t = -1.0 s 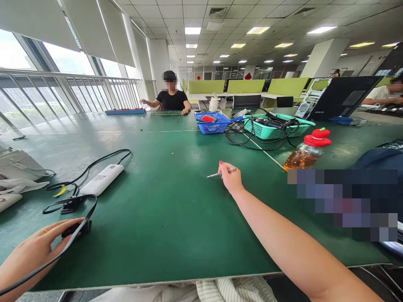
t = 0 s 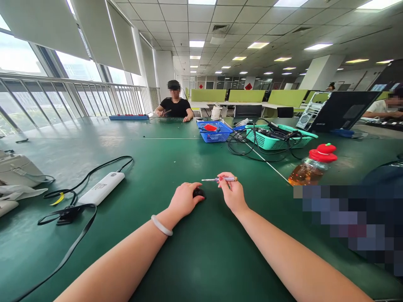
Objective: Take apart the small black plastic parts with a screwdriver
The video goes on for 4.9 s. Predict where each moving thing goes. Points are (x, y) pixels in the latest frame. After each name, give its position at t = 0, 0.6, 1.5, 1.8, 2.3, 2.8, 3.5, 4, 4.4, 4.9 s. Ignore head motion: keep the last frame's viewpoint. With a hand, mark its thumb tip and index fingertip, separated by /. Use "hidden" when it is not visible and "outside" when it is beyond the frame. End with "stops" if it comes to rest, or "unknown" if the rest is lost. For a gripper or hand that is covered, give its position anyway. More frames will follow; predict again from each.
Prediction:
right hand: (219, 177)/(217, 179) (215, 183)/(217, 180) (219, 180)/(225, 170) (220, 181)/(222, 168) (222, 176)/(222, 170) (223, 175)/(225, 170) (226, 175)/(228, 171) (225, 178)/(226, 172) (225, 178)/(226, 172) (222, 179)/(222, 173)

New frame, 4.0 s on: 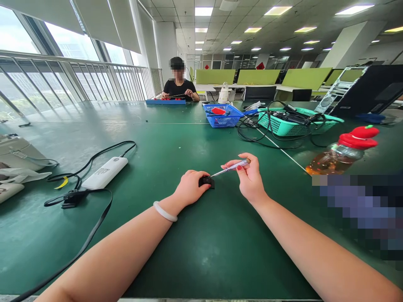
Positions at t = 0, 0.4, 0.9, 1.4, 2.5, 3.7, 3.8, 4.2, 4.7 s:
slim screwdriver: (230, 168) (230, 168) (230, 168) (231, 166) (210, 157) (214, 159) stops
right hand: (238, 164)/(239, 158) (237, 164)/(238, 158) (235, 165)/(234, 159) (234, 161)/(235, 153) (207, 141)/(202, 136) (216, 149)/(215, 138) (215, 150)/(214, 139) (212, 152)/(211, 144) (213, 152)/(214, 146)

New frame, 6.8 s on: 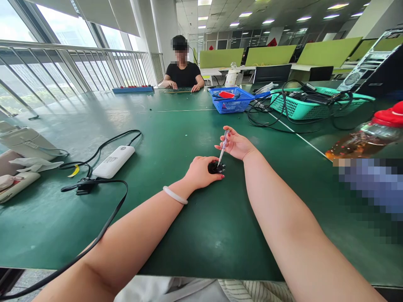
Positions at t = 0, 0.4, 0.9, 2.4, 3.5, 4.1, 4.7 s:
slim screwdriver: (222, 149) (224, 147) (224, 146) (225, 153) (227, 159) (228, 156) (230, 153)
left hand: (223, 176)/(219, 161) (213, 169)/(216, 157) (210, 168)/(215, 156) (211, 169)/(214, 159) (214, 170)/(214, 159) (214, 170)/(215, 159) (212, 167)/(215, 157)
right hand: (225, 136)/(225, 128) (227, 132)/(226, 127) (229, 132)/(229, 127) (222, 149)/(221, 146) (224, 157)/(226, 155) (227, 148)/(232, 150) (229, 149)/(230, 148)

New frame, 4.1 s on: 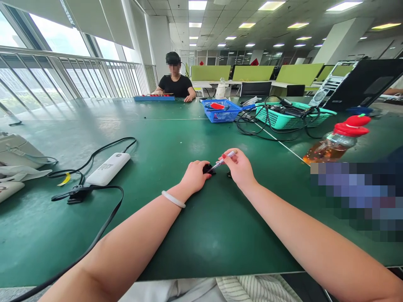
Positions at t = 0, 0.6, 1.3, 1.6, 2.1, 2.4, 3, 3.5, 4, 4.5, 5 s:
slim screwdriver: (222, 161) (223, 159) (250, 159) (244, 160) (244, 162) (242, 164) (245, 170) (247, 178) (247, 174) (240, 172) (241, 169)
small black plastic part: (208, 169) (208, 168) (205, 170) (206, 169) (221, 178) (223, 179) hidden hidden hidden hidden (179, 202)
left hand: (209, 175)/(210, 164) (207, 172)/(210, 163) (194, 170)/(201, 165) (209, 166)/(209, 160) (230, 185)/(229, 173) (231, 186)/(232, 175) (229, 182)/(228, 180) (229, 183)/(228, 180) (229, 181)/(229, 178) (230, 182)/(231, 180) (181, 208)/(189, 205)
right hand: (221, 154)/(225, 156) (222, 155)/(224, 154) (255, 142)/(254, 144) (247, 145)/(246, 145) (247, 145)/(246, 146) (243, 146)/(243, 150) (241, 149)/(247, 157) (249, 149)/(251, 164) (247, 154)/(247, 166) (237, 153)/(238, 165) (226, 156)/(233, 164)

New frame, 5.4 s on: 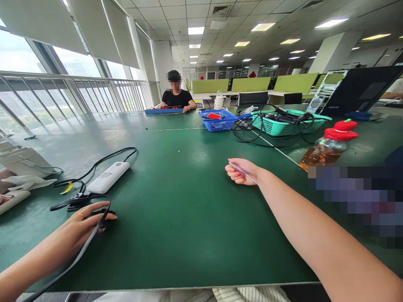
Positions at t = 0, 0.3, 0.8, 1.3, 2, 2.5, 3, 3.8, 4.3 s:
slim screwdriver: (242, 172) (245, 173) (245, 177) (244, 178) (242, 178) (241, 178) (241, 179) (241, 178) (236, 178)
small black plastic part: (126, 210) (85, 209) (88, 206) (88, 216) hidden hidden hidden (81, 201) (81, 201)
small black plastic part: hidden (102, 216) (102, 216) (102, 216) (101, 217) (101, 222) (101, 221) (99, 224) (143, 258)
right hand: (227, 160)/(235, 168) (229, 158)/(236, 167) (229, 159)/(235, 168) (229, 160)/(233, 170) (228, 160)/(228, 170) stops

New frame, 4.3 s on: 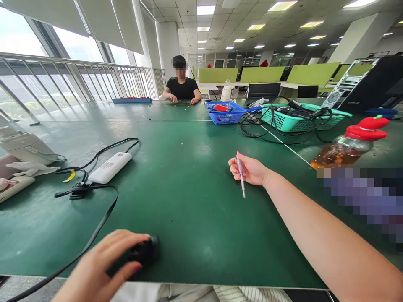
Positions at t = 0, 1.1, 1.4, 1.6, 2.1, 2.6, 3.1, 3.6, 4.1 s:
slim screwdriver: (241, 174) (230, 159) (230, 160) (229, 160) (226, 158) (228, 158) (227, 162) stops
small black plastic part: (142, 251) (209, 178) stops
left hand: (131, 257)/(143, 238) (210, 181)/(210, 175) stops
right hand: (235, 151)/(231, 164) (228, 154)/(235, 142) (230, 153)/(236, 139) (228, 155)/(236, 137) (228, 151)/(231, 132) (231, 150)/(236, 140) (229, 154)/(234, 148) stops

